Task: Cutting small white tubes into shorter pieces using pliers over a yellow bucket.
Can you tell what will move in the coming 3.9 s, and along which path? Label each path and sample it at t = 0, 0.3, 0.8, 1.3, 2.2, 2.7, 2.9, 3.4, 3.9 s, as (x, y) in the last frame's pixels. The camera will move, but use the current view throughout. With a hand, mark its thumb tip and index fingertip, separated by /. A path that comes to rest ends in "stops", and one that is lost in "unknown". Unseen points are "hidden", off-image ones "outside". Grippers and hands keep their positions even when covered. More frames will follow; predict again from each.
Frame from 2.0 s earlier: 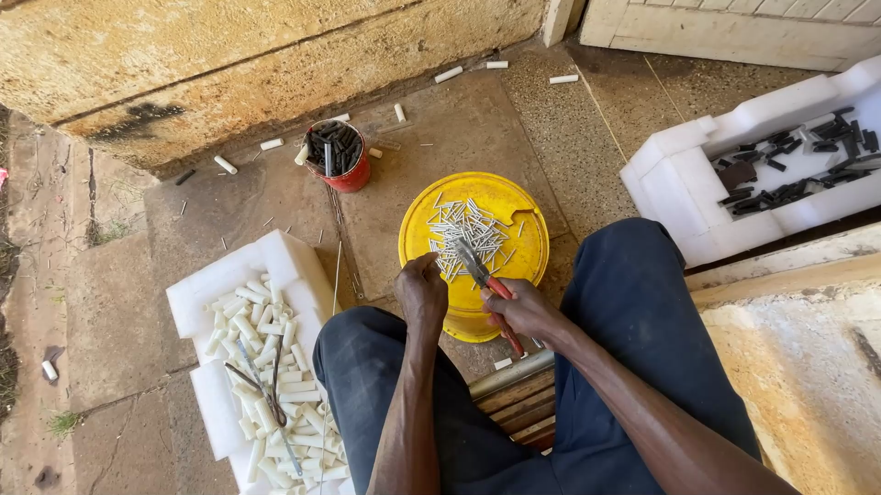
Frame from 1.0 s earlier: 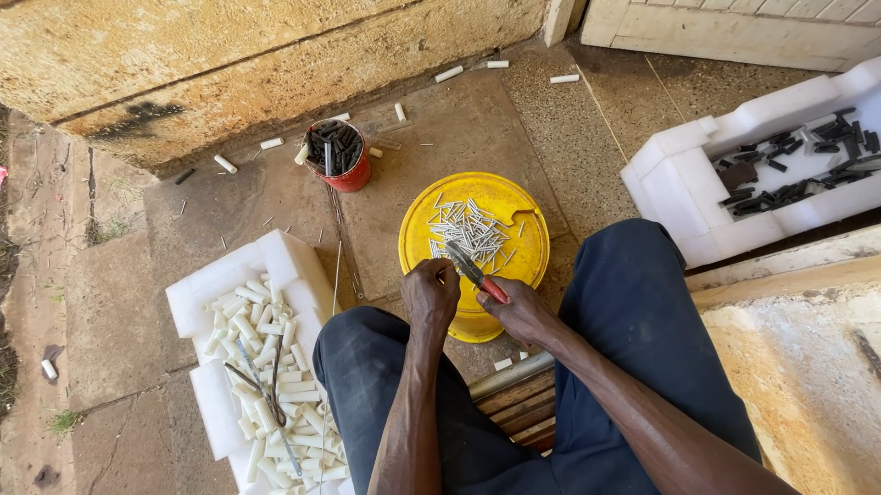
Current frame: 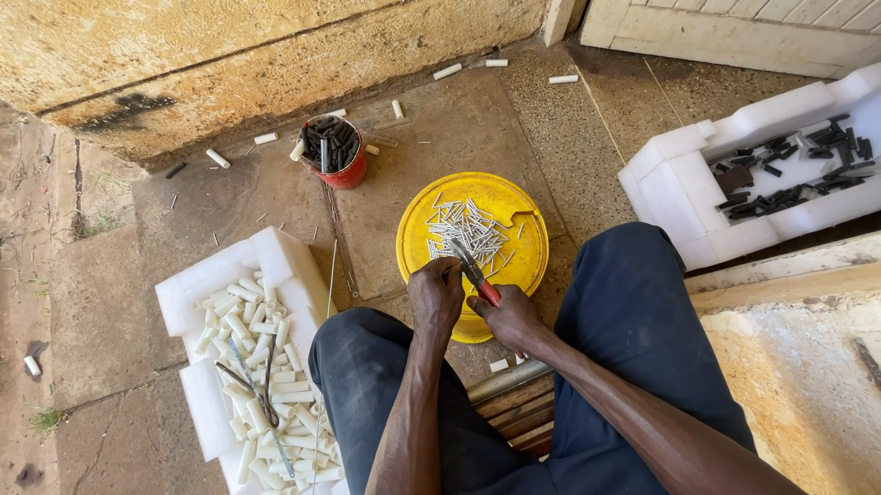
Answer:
red-handled pliers: (476, 276) (475, 274) (486, 283) (493, 281) (485, 275) (479, 282) (489, 283) (516, 281) (517, 314)
long thin white rod: (330, 297) (330, 297) (330, 297) (330, 297) (330, 297) (330, 297) (330, 297) (330, 297) (331, 337)
left hand: (456, 266)/(461, 263) (452, 264)/(459, 263) (439, 262)/(445, 261) (439, 257)/(448, 258) (444, 265)/(450, 272) (441, 260)/(444, 250) (446, 261)/(445, 248) (467, 228)/(467, 222) (328, 324)/(333, 324)
right hand: (474, 302)/(484, 311) (476, 299)/(484, 309) (484, 303)/(482, 308) (493, 300)/(490, 308) (489, 304)/(493, 272) (480, 289)/(477, 296) (487, 285)/(484, 292) (511, 288)/(509, 290) (512, 321)/(503, 331)

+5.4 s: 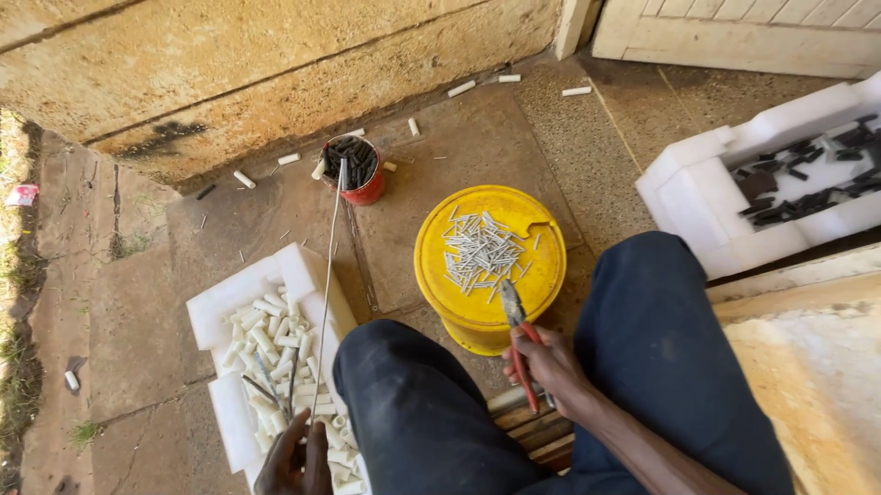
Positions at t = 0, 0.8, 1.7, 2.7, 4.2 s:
red-handled pliers: (519, 327) (552, 332) (560, 336) (555, 320) (533, 316)
long thin white rod: (315, 385) (491, 348) (492, 353) (455, 396) (399, 432)
left hand: (317, 425)/(310, 413) (487, 376)/(484, 352) (503, 339)/(499, 318) (483, 349)/(486, 327) (510, 314)/(503, 317)
right hand: (515, 330)/(505, 341) (551, 342)/(536, 342) (560, 349)/(550, 355) (559, 334)/(548, 345) (537, 334)/(542, 338)

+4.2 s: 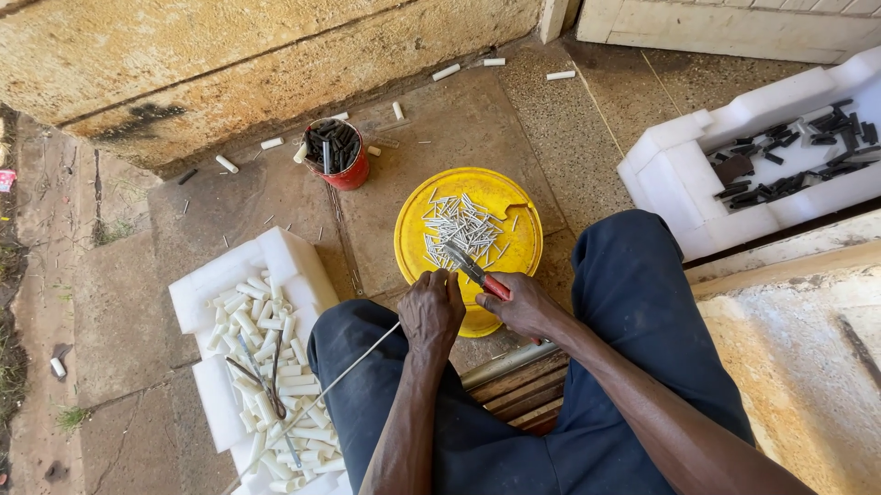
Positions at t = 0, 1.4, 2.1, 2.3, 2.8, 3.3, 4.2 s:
red-handled pliers: (480, 276) (496, 282) (486, 296) (483, 291) (491, 270) (480, 291) (480, 286)
long thin white rod: (344, 374) (332, 380) (334, 378) (332, 376) (331, 379) (328, 381) (316, 385)
left hand: (454, 272)/(450, 276) (444, 267)/(448, 267) (443, 264)/(441, 267) (439, 262)/(438, 266) (429, 271)/(433, 279) (432, 272)/(435, 274) (439, 274)/(442, 277)
right hand: (483, 293)/(488, 297) (504, 300)/(497, 292) (491, 291)/(482, 314) (484, 294)/(479, 316) (490, 288)/(489, 291) (478, 294)/(475, 304) (479, 304)/(478, 300)

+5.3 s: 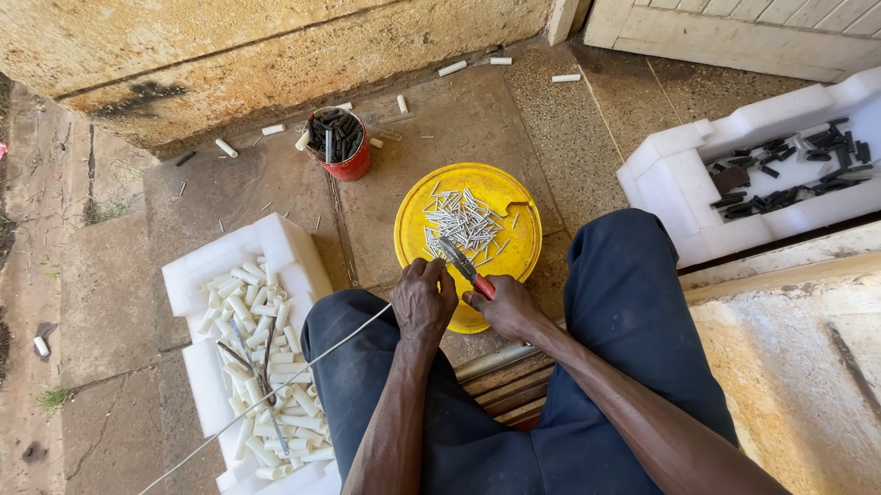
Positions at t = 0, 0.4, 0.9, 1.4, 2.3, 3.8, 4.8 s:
long thin white rod: (296, 374) (293, 376) (302, 372) (315, 366) (313, 373) (284, 377) (269, 382)
left hand: (441, 267)/(444, 269) (436, 264)/(439, 267) (435, 263)/(439, 266) (433, 259)/(434, 263) (422, 267)/(426, 268) (435, 268)/(439, 272) (438, 269)/(440, 269)
right hand: (469, 297)/(479, 303) (462, 295)/(458, 297) (482, 303)/(481, 311) (482, 297)/(485, 307) (474, 292)/(471, 297) (464, 295)/(462, 294) (459, 299)/(472, 308)

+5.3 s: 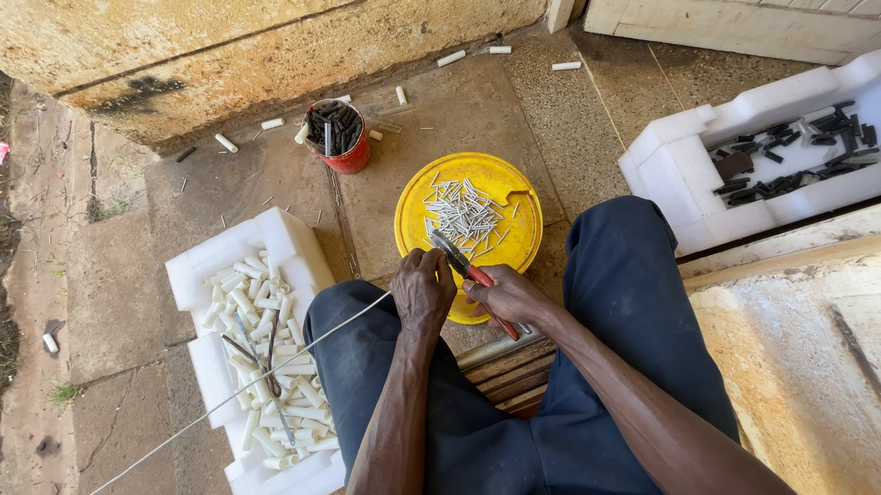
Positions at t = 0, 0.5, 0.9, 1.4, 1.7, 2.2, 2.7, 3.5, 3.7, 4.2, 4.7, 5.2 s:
red-handled pliers: (469, 271) (484, 274) (479, 277) (478, 260) (489, 249) (473, 264) (470, 276) (469, 268) (468, 265) (464, 264) (463, 270) (468, 271)
long thin white rod: (268, 373) (288, 368) (276, 369) (278, 373) (287, 372) (294, 368) (287, 370) (288, 367) (283, 369) (290, 369) (294, 362) (299, 361)
left hand: (440, 255)/(442, 256) (429, 251)/(432, 256) (428, 248)/(432, 252) (426, 253)/(429, 255) (422, 256)/(423, 259) (417, 255)/(419, 254) (425, 257)/(427, 262) (429, 254)/(432, 259) (430, 255)/(434, 260) (430, 258)/(434, 260) (436, 257)/(439, 258) (440, 255)/(445, 257)
right hand: (463, 284)/(462, 286) (486, 293)/(481, 285) (480, 277)/(473, 293) (482, 287)/(478, 264) (491, 271)/(491, 255) (475, 264)/(474, 275) (469, 297)/(470, 298) (464, 284)/(465, 286) (461, 281)/(461, 284) (463, 277)/(466, 283) (462, 290)/(469, 294) (469, 283)/(466, 282)

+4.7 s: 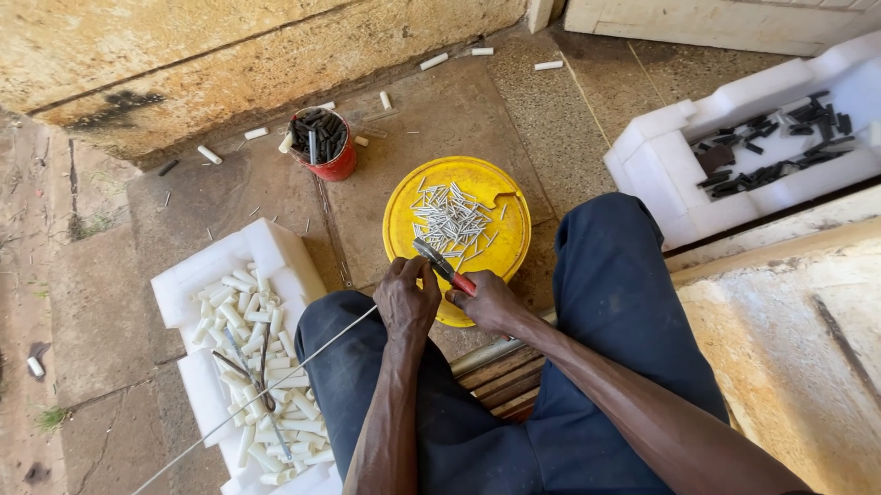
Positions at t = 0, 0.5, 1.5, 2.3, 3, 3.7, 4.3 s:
right hand: (452, 295)/(459, 299) (458, 288)/(455, 287) (457, 292)/(465, 317) (462, 265)/(460, 277) (465, 296)/(466, 296) (451, 291)/(451, 293) (447, 300)/(459, 305)

